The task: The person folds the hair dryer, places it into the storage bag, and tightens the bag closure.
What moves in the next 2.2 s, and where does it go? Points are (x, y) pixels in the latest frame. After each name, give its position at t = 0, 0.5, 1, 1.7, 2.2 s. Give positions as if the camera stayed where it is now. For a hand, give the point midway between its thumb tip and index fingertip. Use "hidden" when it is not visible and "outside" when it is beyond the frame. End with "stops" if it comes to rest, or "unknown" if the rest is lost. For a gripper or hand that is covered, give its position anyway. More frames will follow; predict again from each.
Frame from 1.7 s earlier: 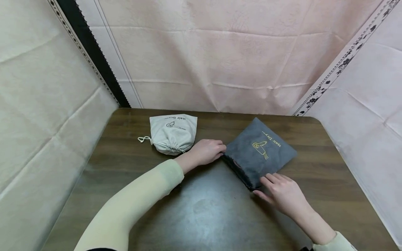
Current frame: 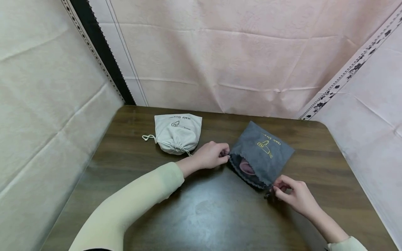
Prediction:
dark gray drawstring bag: (261, 154) (261, 152) (261, 149) (263, 148) (263, 146)
left hand: (226, 157) (223, 154) (219, 146) (201, 148) (210, 150)
right hand: (273, 189) (281, 184) (310, 174) (327, 174) (327, 158)

